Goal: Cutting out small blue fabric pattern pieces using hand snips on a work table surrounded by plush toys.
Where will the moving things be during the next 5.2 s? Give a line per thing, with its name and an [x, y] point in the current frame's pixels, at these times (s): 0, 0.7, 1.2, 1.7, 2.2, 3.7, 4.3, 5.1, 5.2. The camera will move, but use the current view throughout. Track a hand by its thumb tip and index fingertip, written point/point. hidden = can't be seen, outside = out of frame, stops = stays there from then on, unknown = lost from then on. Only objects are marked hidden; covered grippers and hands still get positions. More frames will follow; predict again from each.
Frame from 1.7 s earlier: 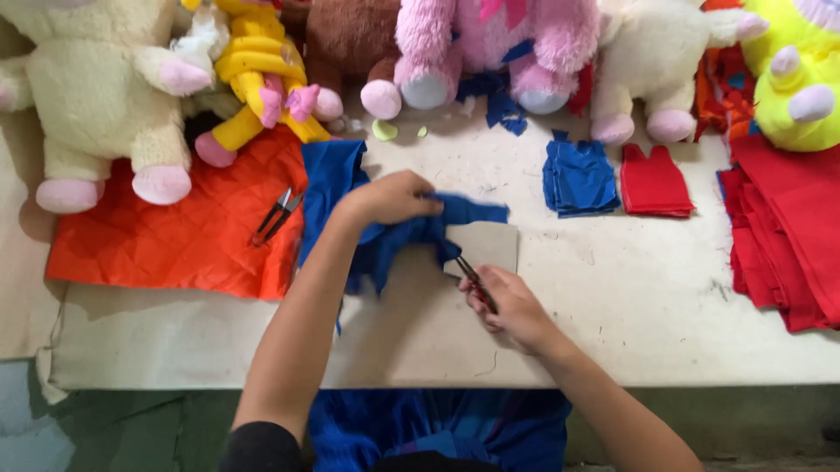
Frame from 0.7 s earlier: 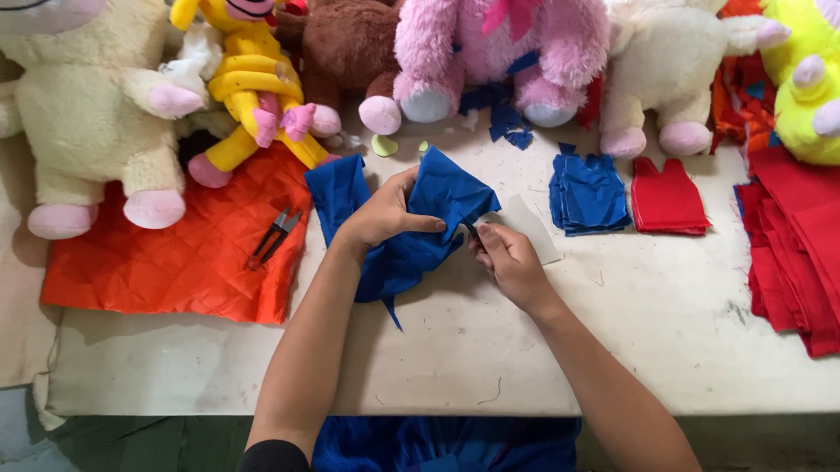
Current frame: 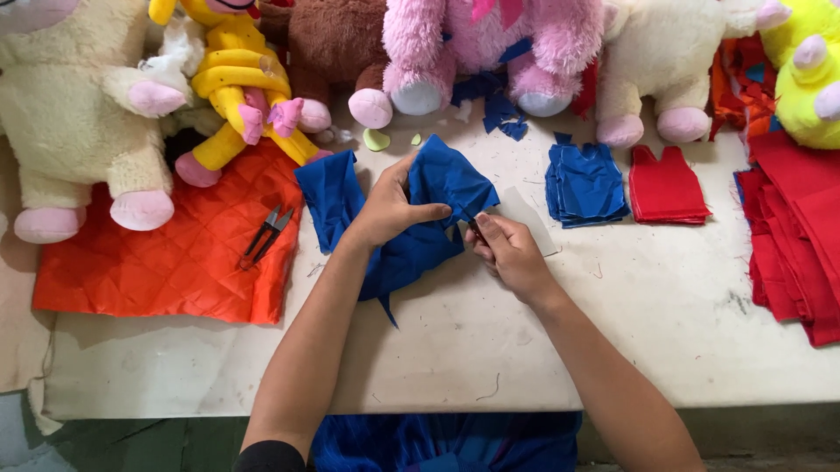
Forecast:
large blue fabric: [403, 246] [403, 252] [403, 250] [405, 251] [406, 251] [405, 260] stops
left hand: [446, 205]/[445, 161] [456, 220]/[462, 166] [448, 213]/[447, 150] [453, 215]/[453, 150] [449, 213]/[449, 143] [468, 233]/[470, 150] [460, 226]/[458, 139] [471, 237]/[474, 149] [474, 242]/[479, 153]
right hand: [480, 212]/[466, 243] [478, 216]/[469, 245] [481, 212]/[467, 241] [481, 211]/[468, 240] [478, 214]/[466, 244] [485, 208]/[478, 246] [486, 207]/[474, 240] [490, 205]/[483, 245] [490, 205]/[486, 246]

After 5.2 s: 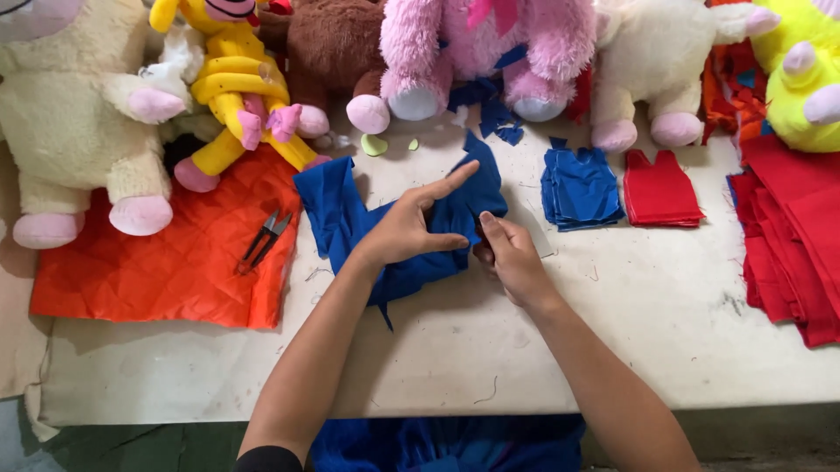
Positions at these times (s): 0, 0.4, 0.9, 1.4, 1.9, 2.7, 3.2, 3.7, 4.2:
left hand: [471, 246]/[475, 158] [475, 252]/[480, 164] [471, 251]/[474, 159] [473, 257]/[479, 168] [471, 257]/[478, 162] [459, 208]/[468, 174] [471, 227]/[480, 179] [475, 229]/[483, 177] [475, 235]/[485, 177]

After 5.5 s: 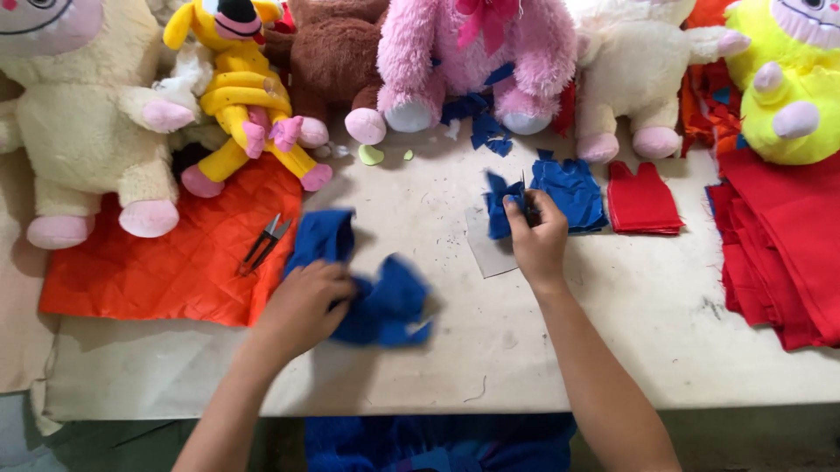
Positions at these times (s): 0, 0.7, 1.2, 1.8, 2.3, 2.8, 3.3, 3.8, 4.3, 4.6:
large blue fabric: [364, 288] [310, 302] stops
small blue fabric piece: [501, 207] [432, 211] [437, 227] [453, 227] [424, 230] [442, 227] stops
grey cardboard template: [492, 248] [489, 233] [491, 239] [530, 195] [447, 222] [444, 225] [446, 221] [444, 220] [457, 216] [459, 214]
dark thread snips with green handle: [528, 203] [506, 233] [511, 224] [563, 192] [475, 205] [472, 214] [472, 211] [472, 212] [487, 198] [497, 193]
left hand: [351, 306]/[351, 307] [437, 211]/[424, 202] [421, 226]/[418, 210] [463, 258]/[447, 187] [429, 247]/[414, 201] [415, 214]/[390, 183] [439, 250]/[433, 202] [443, 257]/[415, 196] [454, 241]/[446, 202] [453, 238]/[446, 201]
right hand: [509, 198]/[512, 201] [490, 258]/[522, 240] [479, 259]/[538, 230] [534, 202]/[563, 177] [458, 223]/[474, 206] [459, 223]/[481, 210] [463, 217]/[481, 208] [464, 217]/[485, 214] [472, 203]/[492, 205] [482, 201]/[486, 196]

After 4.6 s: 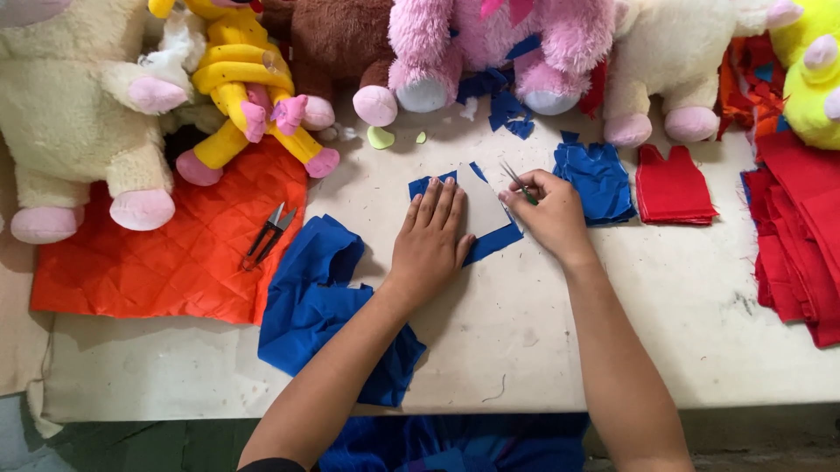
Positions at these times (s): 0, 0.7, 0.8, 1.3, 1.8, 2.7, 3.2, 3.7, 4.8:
dark thread snips with green handle: [520, 185] [499, 204] [499, 204] [499, 204] [496, 203] [497, 203] [504, 203] [530, 179] [509, 170]
left hand: [472, 234]/[464, 193] [473, 247]/[449, 207] [474, 247]/[448, 207] [472, 248]/[448, 210] [461, 226]/[445, 211] [461, 227]/[449, 196] [464, 231]/[475, 209] [473, 233]/[480, 213] [470, 233]/[484, 210]
right hand: [504, 193]/[507, 187] [497, 213]/[491, 197] [496, 213]/[492, 197] [492, 213]/[492, 197] [487, 214]/[491, 200] [488, 216]/[490, 203] [500, 211]/[492, 198] [512, 189]/[509, 187] [499, 173]/[502, 170]

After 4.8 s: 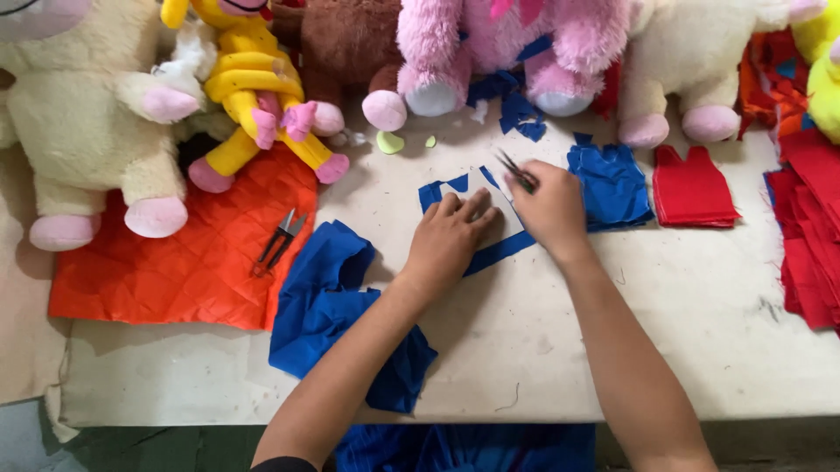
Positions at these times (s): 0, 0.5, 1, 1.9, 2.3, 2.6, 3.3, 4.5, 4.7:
dark thread snips with green handle: [517, 173] [430, 136] [531, 193] [521, 201] [517, 193] [497, 168] [493, 165] [486, 161] [486, 165]
small pale chalk piece: [430, 142] [476, 177] [522, 213] hidden hidden hidden hidden hidden hidden
right hand: [507, 177]/[510, 174] [443, 143]/[430, 136] [527, 211]/[532, 212] [525, 219]/[532, 226] [521, 213]/[529, 220] [502, 187]/[510, 191] [493, 182]/[501, 181] [492, 179]/[506, 187] [497, 183]/[514, 188]

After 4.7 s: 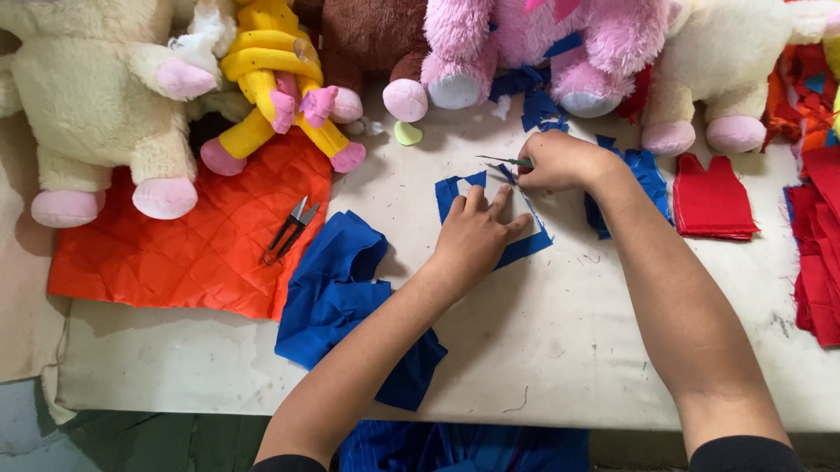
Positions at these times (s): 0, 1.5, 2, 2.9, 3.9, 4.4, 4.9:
dark thread snips with green handle: [509, 161] [503, 268] [488, 285] [570, 224] [536, 248] [524, 259] [494, 272]
left hand: [492, 243]/[524, 219] [476, 242]/[520, 228] [476, 245]/[509, 229] stops
right hand: [519, 181]/[536, 187] [501, 265]/[494, 249] [487, 269]/[497, 270] [573, 219]/[570, 217] [549, 235]/[546, 235] [521, 251]/[521, 248] [507, 254]/[511, 257]

